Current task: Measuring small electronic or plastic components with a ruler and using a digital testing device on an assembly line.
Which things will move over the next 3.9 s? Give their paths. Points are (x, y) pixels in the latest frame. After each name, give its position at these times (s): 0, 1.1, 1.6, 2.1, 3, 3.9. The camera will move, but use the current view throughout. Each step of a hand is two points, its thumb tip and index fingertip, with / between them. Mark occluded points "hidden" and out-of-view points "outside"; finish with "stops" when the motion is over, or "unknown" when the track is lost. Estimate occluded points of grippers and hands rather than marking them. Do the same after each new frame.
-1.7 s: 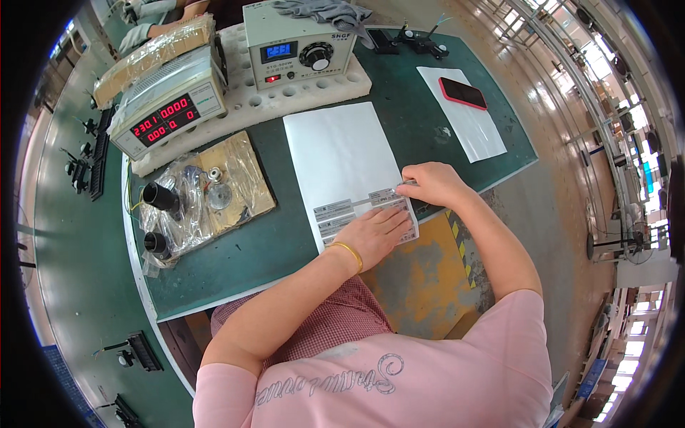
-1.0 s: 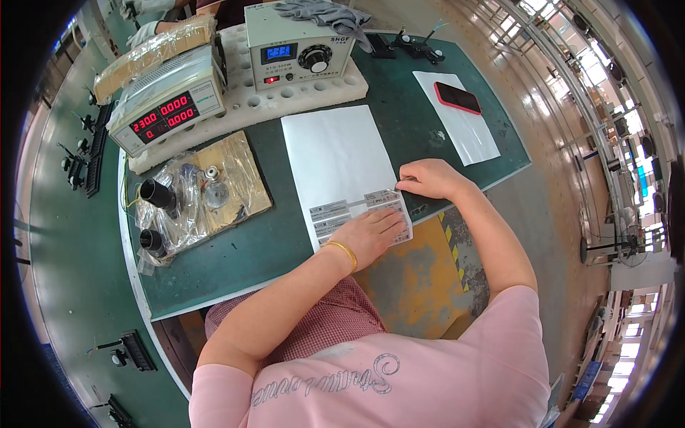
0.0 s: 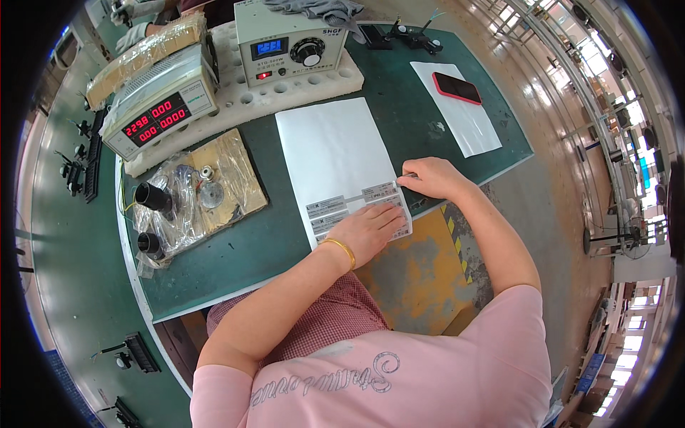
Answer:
silver printed label: hidden (285, 194) (207, 268) (210, 288) stops
small metal snips: hidden (370, 249) (243, 315) (241, 302) (250, 301) (250, 299)
left hand: (388, 238)/(403, 219) (341, 254)/(345, 251) (225, 296)/(236, 277) (203, 295)/(208, 284) (209, 295)/(216, 286) (209, 296)/(216, 287)

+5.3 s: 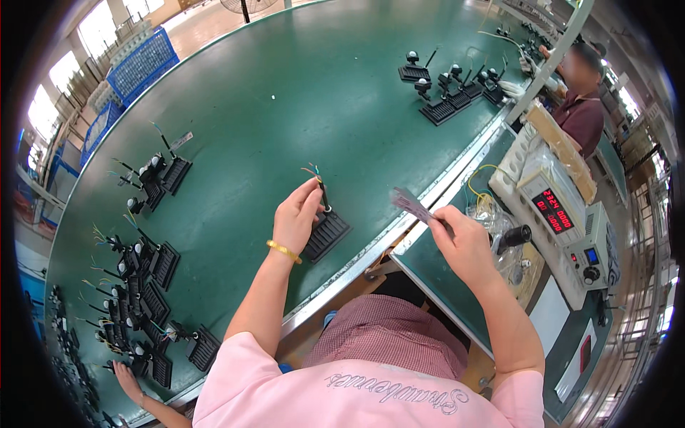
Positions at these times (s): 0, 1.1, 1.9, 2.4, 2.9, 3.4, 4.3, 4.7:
silver printed label: (412, 205) (333, 164) (337, 188) (342, 183) (351, 183) (357, 179) (363, 180) (362, 181)
left hand: (315, 191)/(319, 181) (335, 180)/(338, 176) (318, 193)/(323, 175) (328, 192)/(326, 190) (327, 199)/(327, 195) (328, 197)/(325, 194) (333, 207)/(326, 200) (327, 201)/(321, 197)
right hand: (436, 223)/(439, 220) (383, 180)/(388, 176) (372, 199)/(378, 195) (373, 196)/(377, 193) (374, 192)/(377, 190) (372, 186)/(374, 186) (368, 184)/(372, 181) (374, 178)/(380, 175)

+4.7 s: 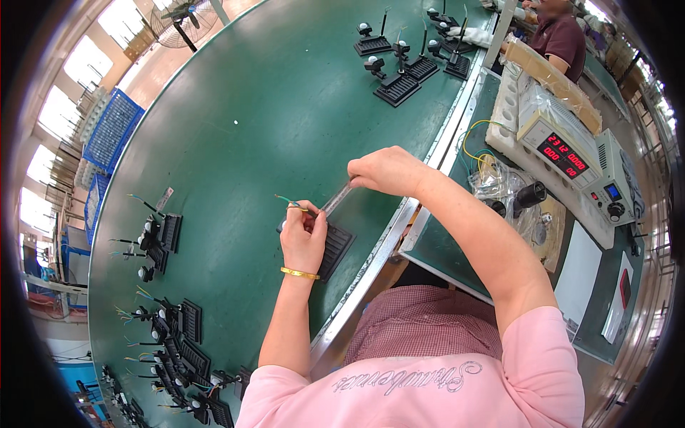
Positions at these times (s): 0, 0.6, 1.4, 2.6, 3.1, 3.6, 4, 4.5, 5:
silver printed label: (337, 199) (340, 218) (342, 216) (168, 176) stops
small metal snips: hidden (368, 183) (468, 256) (466, 287) (461, 273) (556, 251) (569, 258) (560, 244) (554, 223)
black sensor floodlight: (331, 248) (326, 265) (326, 271) (185, 203) stops
black sensor floodlight: (396, 89) (396, 89) (396, 89) (396, 89) (398, 162) (556, 328) (562, 328) (553, 307) (545, 294)
left hand: (318, 216)/(310, 214) (301, 236)/(297, 231) (308, 220)/(303, 215) (372, 124)/(361, 100) (379, 180)/(372, 152) (485, 329)/(506, 297) (507, 333)/(528, 303) (521, 321)/(535, 293) (526, 314)/(539, 287)
right hand: (359, 177)/(365, 171) (362, 200)/(358, 180) (461, 262)/(453, 257) (452, 290)/(449, 281) (453, 273)/(445, 268) (545, 254)/(533, 242) (558, 255)/(551, 258) (555, 241)/(559, 242) (549, 226)/(550, 231)

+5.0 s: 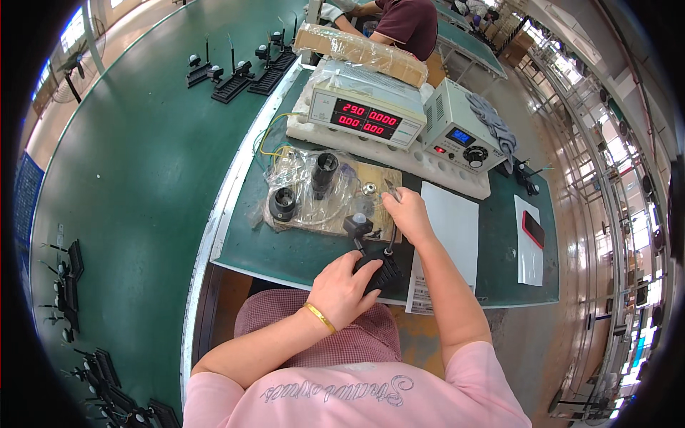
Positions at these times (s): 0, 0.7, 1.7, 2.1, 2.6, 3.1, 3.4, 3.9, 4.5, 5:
small metal snips: (393, 190) (384, 191) (333, 268) (336, 258) (329, 283) (349, 300) (345, 297) (334, 244) (383, 246) (404, 207)
black sensor floodlight: (377, 269) (372, 268) (316, 362) (243, 333) (105, 367) stops
black sensor floodlight: (229, 88) (229, 88) (229, 88) (229, 88) (229, 88) (231, 84) (215, 115) (241, 294) (346, 310) (367, 283)
left hand: (376, 294)/(379, 262) (369, 293)/(372, 261) (317, 366)/(331, 340) (248, 351)/(238, 322) (144, 321)/(133, 311) (236, 101)/(223, 83) (221, 134)/(210, 115) (245, 318)/(235, 280) (333, 331)/(341, 295) (360, 307)/(365, 276)
right hand: (385, 196)/(393, 201) (378, 195)/(386, 197) (326, 272)/(314, 269) (322, 273)/(313, 261) (317, 288)/(309, 275) (329, 301)/(323, 292) (327, 298)/(320, 291) (312, 250)/(301, 248) (362, 248)/(353, 250) (387, 210)/(388, 215)

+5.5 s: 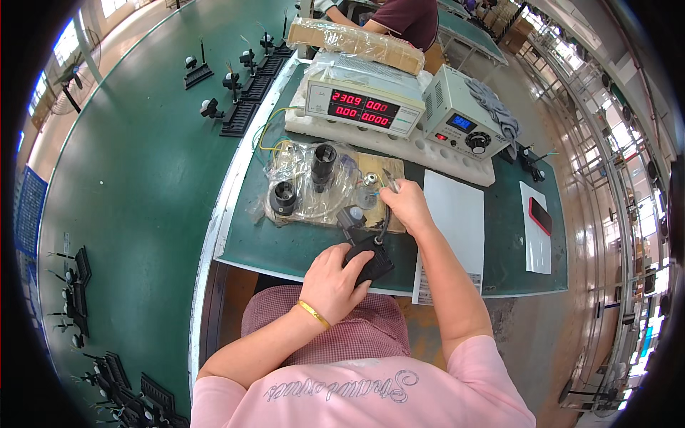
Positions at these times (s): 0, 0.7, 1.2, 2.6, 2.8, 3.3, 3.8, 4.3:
small metal snips: (391, 182) (387, 184) (438, 193) (339, 276) (336, 271) (382, 222) (402, 209) (399, 226)
black sensor floodlight: (368, 260) (370, 260) (334, 306) hidden hidden hidden hidden hidden
black sensor floodlight: (234, 120) (234, 120) (234, 120) (210, 133) (189, 191) (368, 314) (400, 310) (395, 312)
left hand: (366, 284)/(370, 253) (367, 284)/(371, 253) (320, 320)/(322, 290) (232, 158)/(216, 136) (203, 212)/(190, 188) (335, 306)/(332, 267) (367, 307)/(369, 267) (372, 316)/(378, 279)
right hand: (384, 192)/(390, 198) (382, 192)/(390, 196) (422, 188)/(415, 196) (328, 279)/(328, 270) (326, 272)/(323, 261) (363, 226)/(346, 222) (383, 212)/(368, 209) (393, 219)/(399, 207)

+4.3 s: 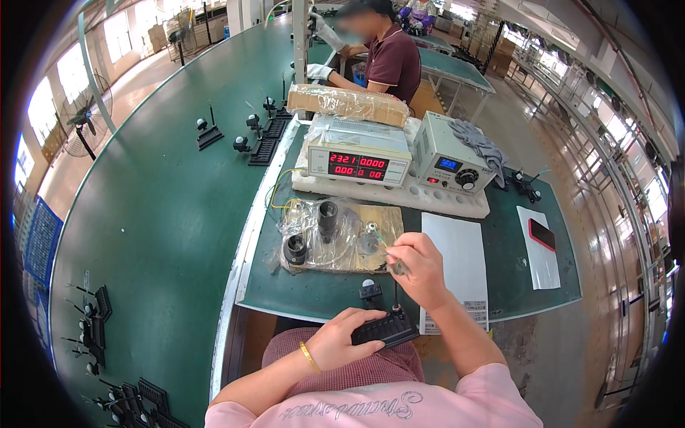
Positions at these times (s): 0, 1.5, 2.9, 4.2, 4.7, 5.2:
small metal snips: (398, 265) (387, 231) (374, 279) (354, 267) (401, 257) (400, 241)
black sensor floodlight: (385, 330) (375, 299) (146, 391) hidden hidden hidden
black sensor floodlight: (263, 151) (263, 151) (263, 151) (314, 334) (385, 315) (394, 307)
left hand: (381, 347)/(384, 314) (379, 320)/(377, 292) (202, 363)/(196, 356) (303, 353)/(298, 319) unknown
right hand: (393, 260)/(396, 249) (385, 239)/(388, 234) (362, 288)/(357, 284) (341, 271)/(330, 270) (382, 255)/(385, 256) (397, 241)/(404, 238)

